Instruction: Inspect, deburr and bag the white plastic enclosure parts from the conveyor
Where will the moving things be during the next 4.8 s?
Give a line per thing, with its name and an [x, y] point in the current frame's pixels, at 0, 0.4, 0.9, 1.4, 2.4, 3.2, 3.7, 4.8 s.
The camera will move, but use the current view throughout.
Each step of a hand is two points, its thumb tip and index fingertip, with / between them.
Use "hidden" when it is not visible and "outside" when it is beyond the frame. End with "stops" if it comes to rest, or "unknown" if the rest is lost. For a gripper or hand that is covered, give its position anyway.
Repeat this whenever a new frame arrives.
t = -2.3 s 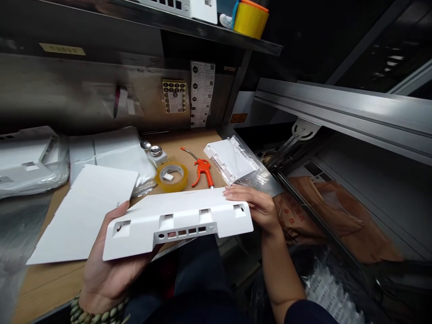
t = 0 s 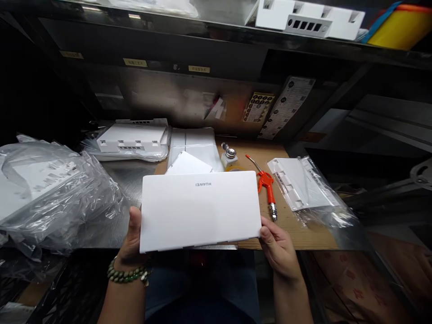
white plastic enclosure cover: [200, 210] [200, 215] [203, 217] [205, 215] [228, 214] [164, 193] [168, 194] [148, 181]
small white wipe: [233, 179] [233, 179] [233, 179] [233, 179] [233, 179] [232, 178] [214, 176] [231, 151]
left hand: [138, 206]/[165, 190] [152, 189]/[162, 182] [166, 193]/[165, 186] [160, 195]/[163, 192] [184, 228]/[191, 225] [138, 198]/[149, 185] [140, 198]/[151, 179] [85, 181]/[114, 163]
right hand: [261, 228]/[250, 213] [260, 230]/[251, 213] [264, 235]/[258, 215] [268, 235]/[261, 215] [273, 220]/[274, 217] [233, 179]/[234, 179] [217, 187]/[216, 178] [233, 151]/[230, 151]

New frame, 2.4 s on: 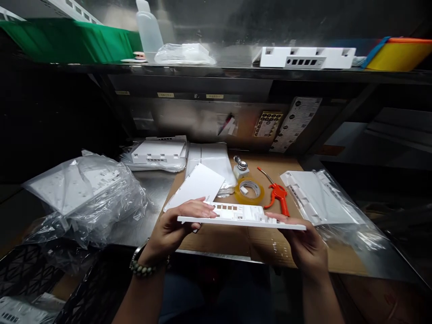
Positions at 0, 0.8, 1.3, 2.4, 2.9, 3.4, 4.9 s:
white plastic enclosure cover: [240, 218] [182, 199] [186, 200] [172, 187] [184, 186] [193, 189] [177, 202]
small white wipe: [244, 190] [244, 189] [227, 183] [243, 163] [241, 164] [177, 229] [228, 205]
left hand: [203, 223]/[208, 222] [162, 202]/[170, 192] [165, 201]/[173, 186] [129, 185]/[148, 171] [144, 180]/[165, 170] [166, 179]/[171, 168] [138, 196]/[155, 184]
right hand: [284, 230]/[284, 226] [245, 190]/[246, 190] [230, 193]/[229, 185] [244, 163]/[242, 164] [245, 162]/[244, 164] [182, 235]/[172, 230] [235, 208]/[230, 204]

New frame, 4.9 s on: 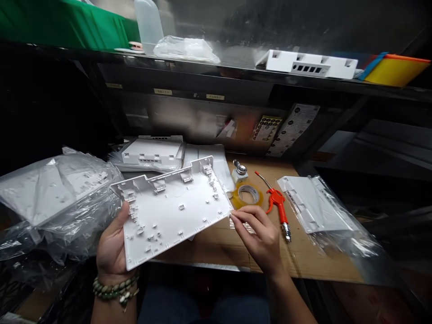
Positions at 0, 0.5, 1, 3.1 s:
white plastic enclosure cover: [174, 209] [185, 237] [207, 233] [120, 310]
orange air blow gun: [277, 200] [277, 200] [277, 200] outside
small white wipe: [231, 213] [239, 182] [240, 189] hidden
left hand: [130, 203]/[149, 189] [138, 219]/[149, 202] [186, 220]/[182, 197] [98, 323]/[108, 316]
right hand: [238, 217]/[233, 212] [248, 185]/[242, 182] [247, 192]/[246, 188] outside

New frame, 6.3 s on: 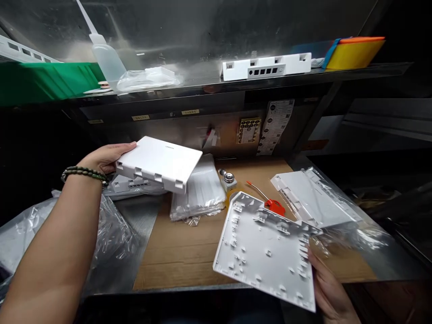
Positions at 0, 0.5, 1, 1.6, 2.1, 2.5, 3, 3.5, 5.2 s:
white plastic enclosure cover: [267, 252] [269, 259] [267, 257] [280, 228] [249, 225] [231, 220] [235, 214] [227, 226] [312, 196]
white plastic enclosure cover: [161, 162] [153, 169] [157, 172] [145, 175] [145, 175] [145, 175] [145, 175] [145, 175] [156, 171]
clear plastic bag: [199, 191] [199, 191] [199, 191] [199, 191] [197, 182] [196, 187] [197, 191] [196, 186] [326, 204]
left hand: [136, 144]/[137, 147] [140, 160]/[139, 163] [155, 156]/[150, 155] [198, 199]/[196, 194] [205, 198]/[199, 194] [192, 187]/[193, 196] [194, 184]/[208, 180] [198, 190]/[212, 174] [131, 160]/[126, 160]
right hand: [303, 249]/[295, 243] [308, 258]/[300, 250] [307, 256]/[300, 248] [319, 246]/[310, 233] [277, 248]/[275, 235] [250, 245]/[250, 233] [248, 250]/[253, 236] [243, 259]/[243, 236] [384, 245]/[423, 236]

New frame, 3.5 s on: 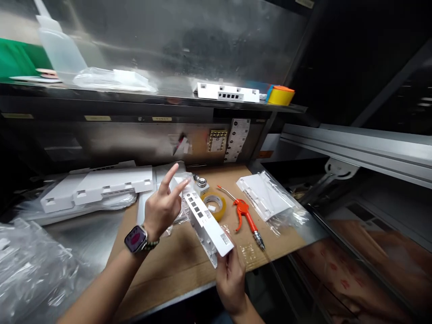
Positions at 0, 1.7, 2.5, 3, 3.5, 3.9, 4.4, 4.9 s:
white plastic enclosure cover: [206, 225] [266, 193] stops
white plastic enclosure cover: [98, 187] [119, 180] [167, 235] [158, 250] [175, 241] [180, 238] [157, 252] [133, 261]
small white wipe: hidden [213, 209] hidden hidden hidden hidden [211, 208] [212, 196]
clear plastic bag: [169, 193] [275, 198] stops
left hand: [174, 195]/[190, 178] [82, 167]/[73, 167] [105, 255]/[110, 237] [77, 268]/[95, 257] [101, 254]/[125, 240] [110, 254]/[132, 236] [111, 274]/[125, 251] [78, 297]/[84, 256]
right hand: [222, 251]/[220, 231] [307, 218]/[322, 208] [227, 217]/[217, 202] [231, 223]/[216, 209] [223, 220]/[217, 210] [222, 219]/[216, 211] [213, 209]/[207, 206] [208, 196]/[208, 196]

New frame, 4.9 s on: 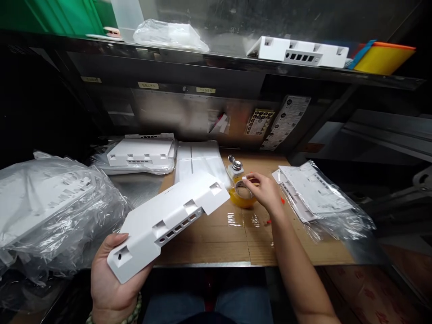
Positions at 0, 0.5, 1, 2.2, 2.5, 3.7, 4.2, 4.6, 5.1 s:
white plastic enclosure cover: [170, 221] [176, 218] [185, 209] [201, 227] [206, 225] [224, 226] [211, 230] [207, 222] [218, 219]
small white wipe: [242, 181] [234, 190] [256, 201] [262, 203] [261, 203] hidden [270, 210] [274, 206] [271, 203]
left hand: [132, 238]/[135, 206] [137, 245]/[133, 206] [109, 228]/[136, 203] [103, 242]/[158, 212] [121, 241]/[170, 216] [141, 203]/[151, 206] [172, 226]/[175, 217] [184, 237]/[189, 226] [189, 236]/[193, 226]
right hand: [242, 180]/[240, 180] [238, 195]/[237, 191] [250, 196]/[251, 198] [257, 203]/[253, 204] [257, 205]/[252, 206] [260, 209]/[258, 206] [269, 210]/[268, 209] [279, 205]/[272, 205] [271, 203]/[265, 204]

